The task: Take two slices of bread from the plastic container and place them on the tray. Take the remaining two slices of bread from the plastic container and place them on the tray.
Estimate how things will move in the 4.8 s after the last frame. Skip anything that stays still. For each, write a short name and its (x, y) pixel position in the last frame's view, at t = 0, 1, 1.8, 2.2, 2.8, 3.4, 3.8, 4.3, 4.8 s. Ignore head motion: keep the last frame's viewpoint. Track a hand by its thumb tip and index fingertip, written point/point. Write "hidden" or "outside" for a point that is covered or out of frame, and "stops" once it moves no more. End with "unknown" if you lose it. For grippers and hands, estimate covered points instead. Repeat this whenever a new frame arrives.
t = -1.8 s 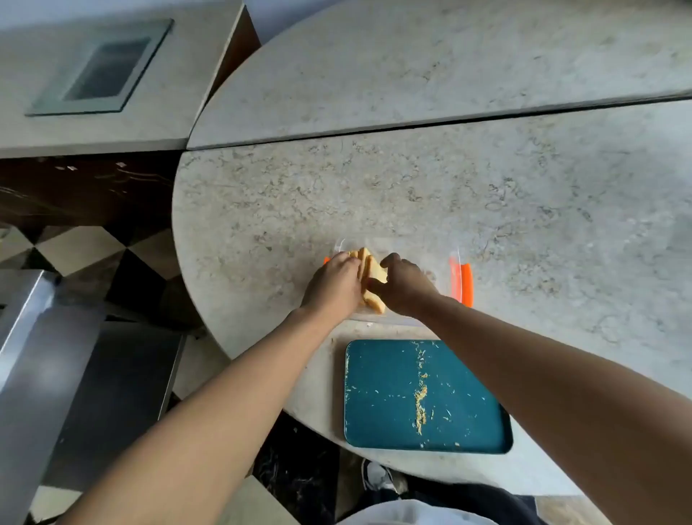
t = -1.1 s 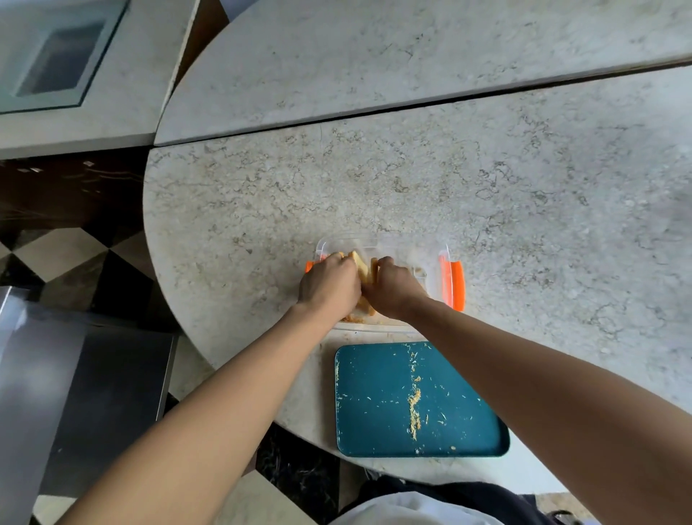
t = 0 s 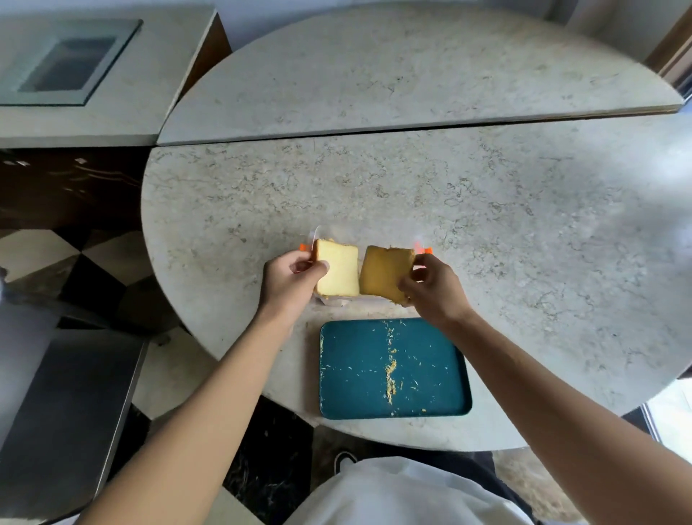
slice of white bread: (336, 268) (356, 350) stops
slice of white bread: (387, 273) (423, 344) stops
slice of white bread: hidden (324, 263) (324, 263) (324, 263) (326, 246) (333, 252) (338, 256) (343, 388) (356, 385)
slice of white bread: hidden (334, 262) (334, 262) (334, 262) (337, 252) (358, 265) (389, 262) (441, 385) (434, 389)
left hand: (325, 265)/(323, 260) (339, 348)/(336, 341) (341, 339)/(343, 332) (324, 267)/(323, 249) (331, 268)/(327, 237) (334, 257)/(337, 242) (328, 252)/(326, 241) (331, 386)/(326, 374) (342, 373)/(333, 364)
right hand: (404, 279)/(404, 268) (442, 345)/(438, 336) (411, 346)/(412, 333) (346, 261)/(343, 259) (331, 254)/(344, 253) (364, 264)/(369, 252) (404, 263)/(406, 248) (457, 380)/(454, 377) (458, 372)/(460, 361)

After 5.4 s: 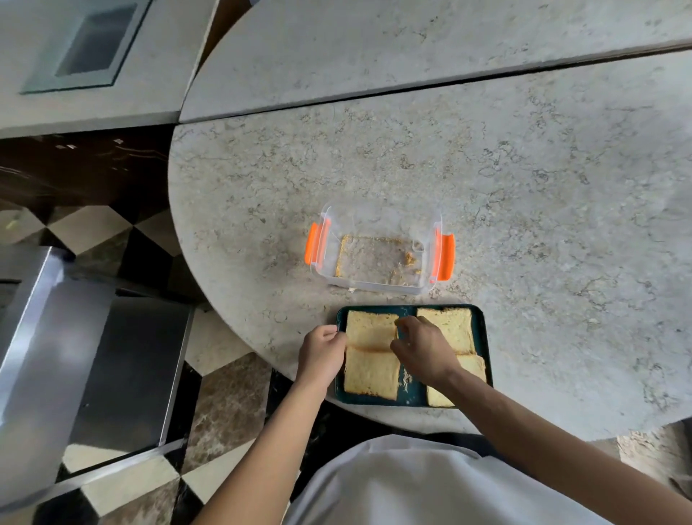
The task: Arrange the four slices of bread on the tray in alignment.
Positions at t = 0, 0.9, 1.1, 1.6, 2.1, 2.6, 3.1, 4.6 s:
left hand: (343, 334)/(338, 326) (343, 323)/(338, 311) (344, 326)/(339, 314) (340, 353)/(341, 349) (344, 365)/(347, 377) (344, 367)/(345, 355) (342, 369)/(344, 358) (431, 339)/(431, 337)
right hand: (397, 341)/(397, 324) (381, 329)/(383, 333) (378, 329)/(379, 331) (390, 354)/(395, 342) (392, 368)/(392, 363) (389, 370)/(392, 378) (384, 365)/(385, 375) (483, 342)/(494, 355)

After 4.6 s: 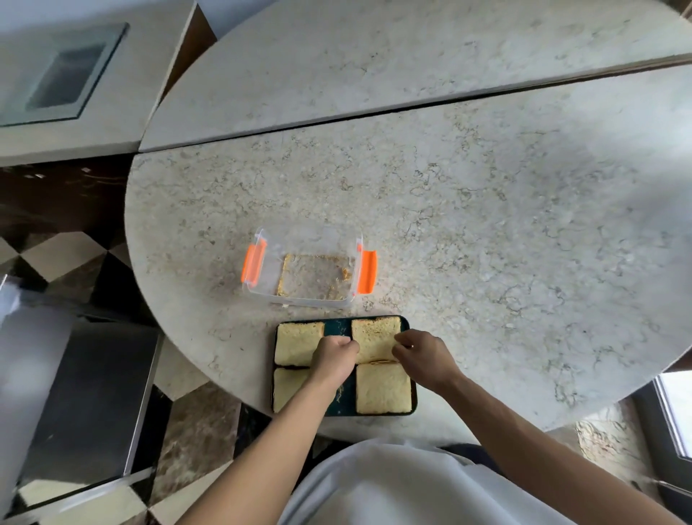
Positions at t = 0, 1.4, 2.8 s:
left hand: (355, 349)/(352, 346) (360, 376)/(360, 378) (311, 401)/(309, 357)
right hand: (401, 349)/(408, 361) (402, 380)/(399, 362) (341, 401)/(360, 369)

